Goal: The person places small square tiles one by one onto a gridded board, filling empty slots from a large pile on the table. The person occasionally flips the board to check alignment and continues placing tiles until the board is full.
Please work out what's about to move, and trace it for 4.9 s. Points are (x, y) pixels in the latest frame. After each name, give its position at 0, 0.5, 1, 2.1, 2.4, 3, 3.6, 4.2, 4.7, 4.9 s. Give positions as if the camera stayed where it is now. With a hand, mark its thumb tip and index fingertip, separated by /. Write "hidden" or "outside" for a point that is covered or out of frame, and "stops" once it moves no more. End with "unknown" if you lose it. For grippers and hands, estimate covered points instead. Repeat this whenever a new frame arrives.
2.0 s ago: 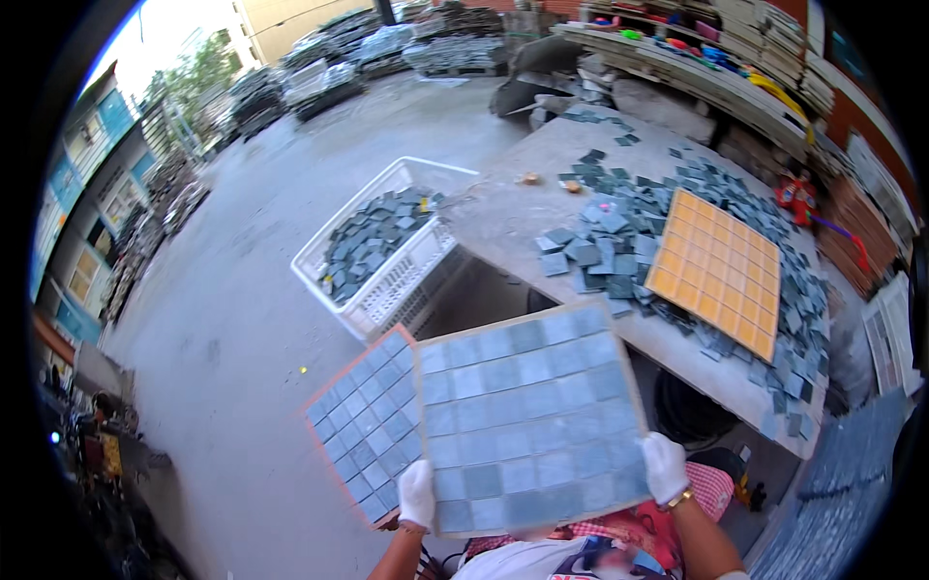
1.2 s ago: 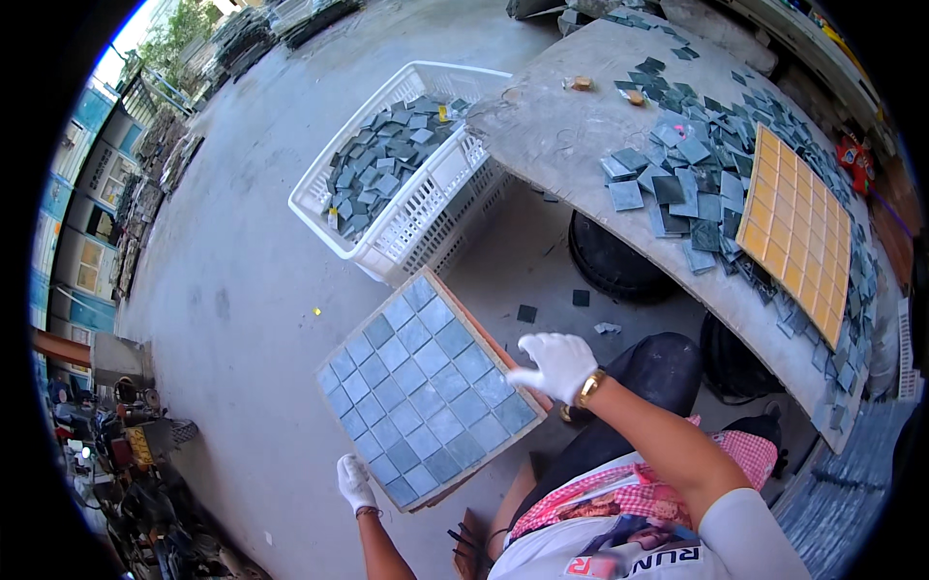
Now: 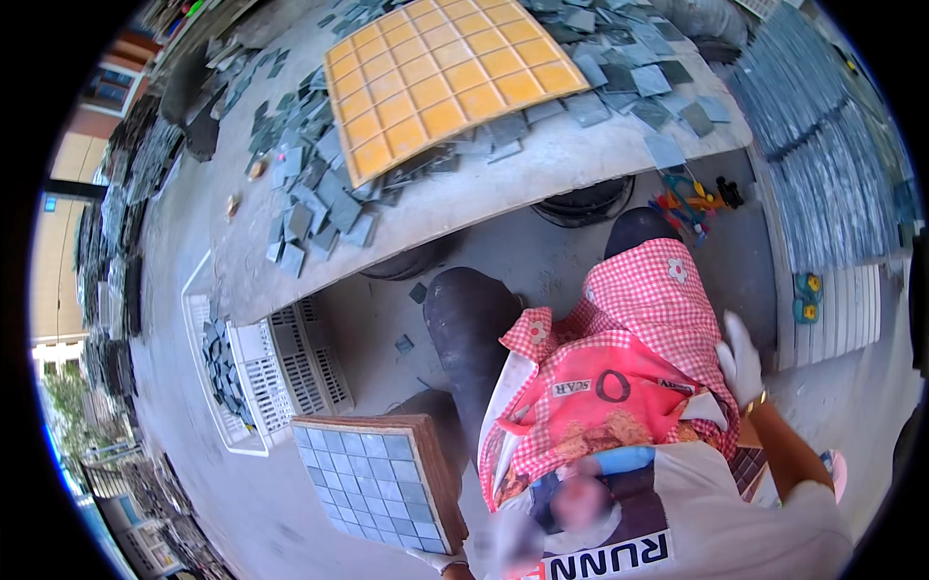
board filled with blue-grey tiles: (370, 486) (357, 446) stops
black smartphone: hidden hidden hidden (693, 353) (622, 322) (649, 357) (658, 341) (652, 340) (732, 338) (744, 408)
left hand: (407, 546)/(418, 534) (287, 459)/(276, 452) (640, 416)/(634, 407) (648, 282)/(663, 270) (543, 227)/(589, 236) (603, 272)/(620, 273) (596, 244)/(635, 261) (667, 315)/(684, 293) (663, 401)/(674, 396) (654, 395)/(657, 388)
right hand: (728, 333)/(728, 314) (714, 437)/(703, 441) (726, 400)/(713, 406) (705, 448)/(689, 392) (677, 371)/(616, 372) (675, 344)/(614, 355) (690, 326)/(619, 350) (703, 321)/(628, 334) (754, 345)/(706, 337) (752, 429)/(742, 402)

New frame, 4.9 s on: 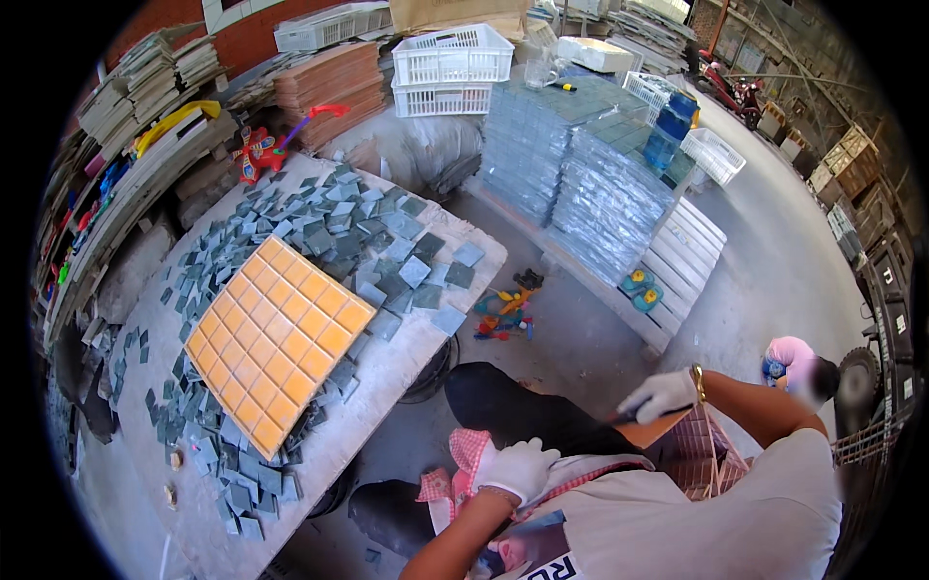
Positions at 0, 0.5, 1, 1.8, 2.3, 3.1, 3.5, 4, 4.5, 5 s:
orange gridded board: (276, 341) (276, 341) (276, 341) (276, 341) (287, 352) (444, 419) (449, 431) stops
black smartphone: (621, 418) (608, 443) hidden hidden hidden hidden hidden hidden hidden hidden
bunch of loose blue-grey tiles: hidden hidden hidden hidden hidden (272, 345) (272, 345) (249, 306) (247, 310) (250, 315)
left hand: (552, 466)/(552, 460) (558, 454)/(554, 453) (568, 456)/(566, 454) (540, 435)/(545, 414) (338, 540)/(348, 515) (430, 527)/(416, 520) (250, 465)/(214, 462) (188, 358)/(184, 345) (211, 307)/(217, 306) (211, 318)/(222, 316)
right hand: (637, 423)/(620, 414) (613, 460)/(603, 436) (632, 462)/(613, 436) (394, 312)/(401, 291) (371, 318)/(357, 322) (544, 392)/(536, 390) (345, 287)/(337, 263) (257, 220)/(268, 215) (236, 272)/(237, 260) (233, 285)/(233, 274)

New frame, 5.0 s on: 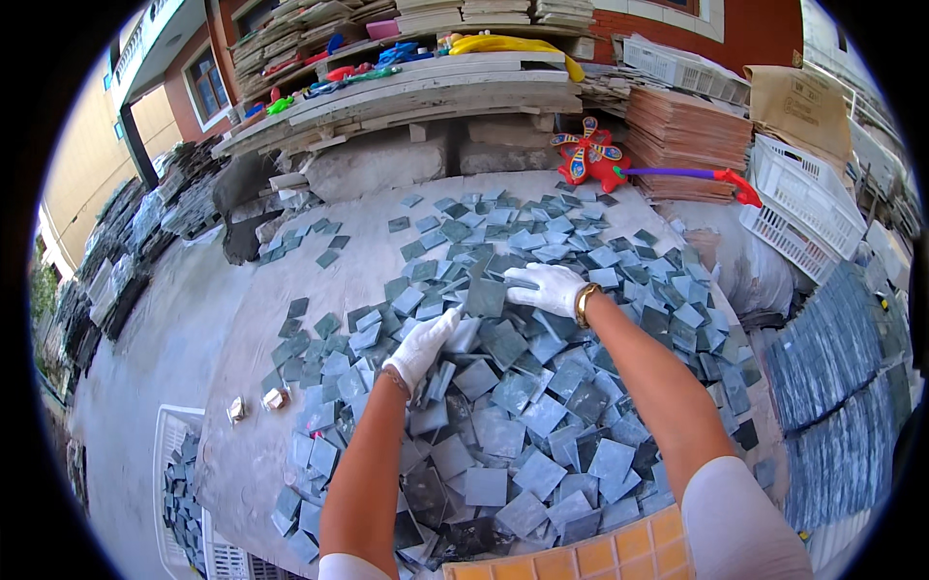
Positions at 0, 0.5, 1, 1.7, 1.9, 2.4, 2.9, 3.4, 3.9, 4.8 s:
bunch of loose blue-grey tiles: (493, 331) (499, 340) (534, 427) (563, 560) (576, 552) (569, 577) outside outside outside outside
left hand: (452, 313)/(463, 314) (455, 324)/(456, 319) (510, 422)/(491, 378) outside/(473, 553) (544, 523)/(519, 483) outside/(546, 562) outside outside (553, 576)/(548, 579) outside
right hand: (507, 295)/(510, 275) (491, 307)/(525, 304) (513, 392)/(507, 379) (630, 503)/(652, 467) (591, 505)/(590, 467) outside/(583, 575) outside (596, 576)/(610, 554) (611, 529)/(621, 508) outside

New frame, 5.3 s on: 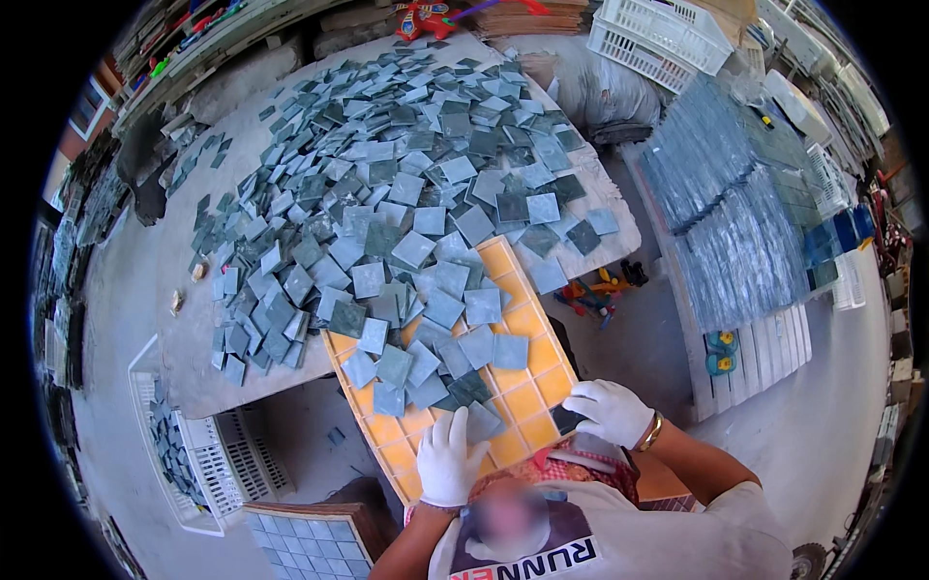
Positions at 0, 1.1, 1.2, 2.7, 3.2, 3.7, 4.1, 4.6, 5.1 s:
dark square tile: (469, 389) (476, 391) (475, 392) (416, 484) stops
grey-green square tile: (482, 422) (482, 422) (482, 422) (482, 422) (488, 425) (490, 395) (495, 426) (536, 438) (541, 434)
grey-green square tile: hidden (396, 367) (396, 367) (396, 367) (396, 367) (396, 367) (396, 372) (440, 478) (449, 469)
left hand: (484, 446)/(463, 411) (377, 455)/(371, 441) (377, 461)/(372, 447) (408, 494)/(384, 472) (439, 490)/(422, 464) (435, 408)/(410, 378) (417, 385)/(393, 347) (454, 490)/(436, 455) (454, 486)/(439, 457)
right hand: (579, 428)/(569, 406) (485, 384)/(484, 371) (485, 381)/(483, 371) (447, 500)/(420, 470) (511, 433)/(493, 407) (506, 377)/(498, 369) (504, 411)/(494, 402) (552, 425)/(548, 418) (556, 437)/(545, 418)

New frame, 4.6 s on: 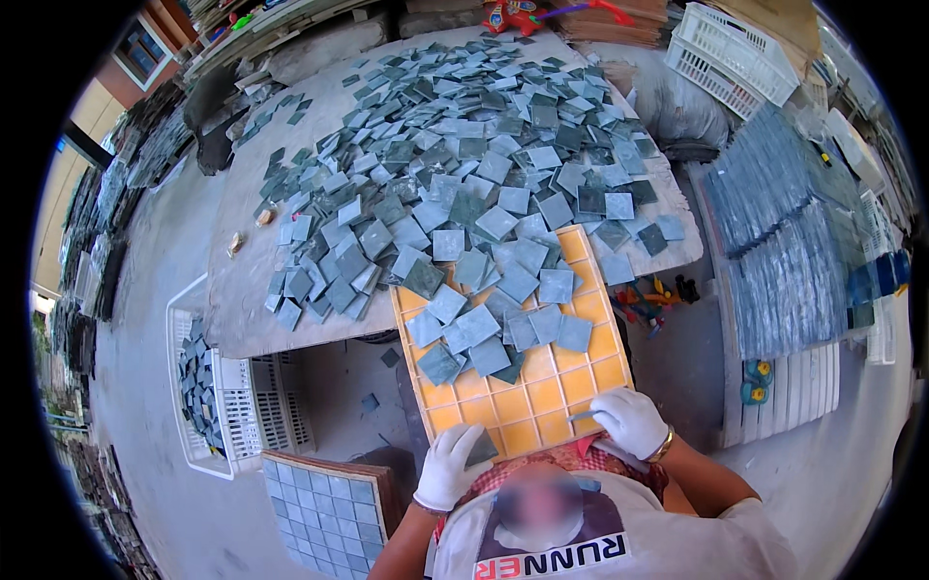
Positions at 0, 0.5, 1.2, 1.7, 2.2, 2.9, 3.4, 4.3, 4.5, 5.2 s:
grey-green square tile: hidden hidden (491, 354) (475, 367) (474, 425) (405, 434) hidden hidden hidden hidden
grey-green square tile: (546, 323) (546, 323) (544, 324) (547, 364) (552, 425) stops
grey-green square tile: hidden hidden hidden hidden (438, 366) (438, 366) (438, 366) (481, 433) (490, 434) (520, 436)
blue-grey square tile: hidden hidden hidden hidden hidden hidden hidden (517, 365) (540, 366) (498, 392)
left hand: (488, 465)/(479, 426) (488, 462)/(480, 430) (496, 380)/(491, 348) (453, 358)/(465, 350) (453, 420)/(464, 409) (384, 434)/(394, 418) (293, 378)/(285, 365) (489, 450)/(470, 416) (501, 451)/(486, 417) (514, 432)/(485, 395)
right hand: (598, 413)/(595, 405) (597, 427)/(590, 406) (546, 340)/(541, 309) (560, 359)/(545, 347) (559, 416)/(549, 404) (564, 436)/(553, 409) (520, 363)/(515, 346) (532, 363)/(522, 347) (554, 359)/(544, 345) (515, 393)/(514, 379)

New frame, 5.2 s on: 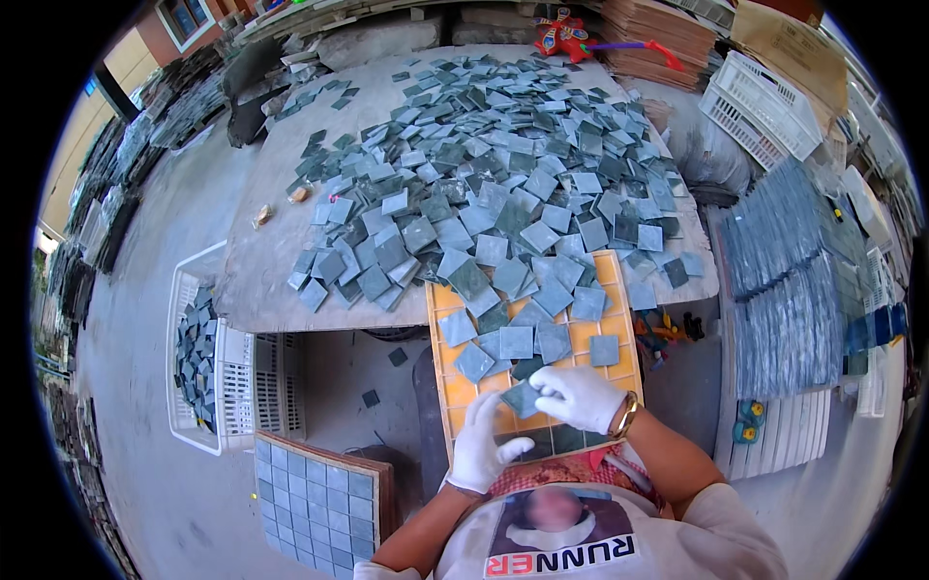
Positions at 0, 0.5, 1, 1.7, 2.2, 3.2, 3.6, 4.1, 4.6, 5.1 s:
blue-grey square tile: (473, 362) (473, 362) (473, 362) (462, 418) (469, 419) hidden hidden hidden hidden hidden
blue-grey square tile: (515, 342) (515, 342) (515, 342) (498, 411) (497, 418) (500, 423) (500, 423) hidden hidden hidden
dark square tile: (527, 368) (527, 368) (527, 368) (527, 368) (527, 368) (515, 396) (511, 401) (513, 401) (529, 399) (529, 406)
blue-grey square tile: (553, 341) (553, 341) (553, 341) (553, 341) (553, 341) (570, 389) (567, 395) (562, 406) stops
left hand: (531, 439)/(507, 400) (198, 386)/(205, 378) (461, 396)/(442, 365) (450, 410)/(454, 395) (471, 436)/(462, 411) (496, 397)/(507, 377) (489, 400)/(499, 386) (492, 400)/(500, 389) (516, 415)/(517, 384) (523, 426)/(518, 389)
right hand: (540, 400)/(539, 387) (535, 381)/(539, 354) (533, 421)/(541, 391) (504, 405)/(499, 391) (502, 425)/(501, 412) (573, 378)/(570, 372) (573, 396)/(572, 384) (569, 414)/(564, 392) (578, 389)/(577, 367) (551, 355)/(553, 329)

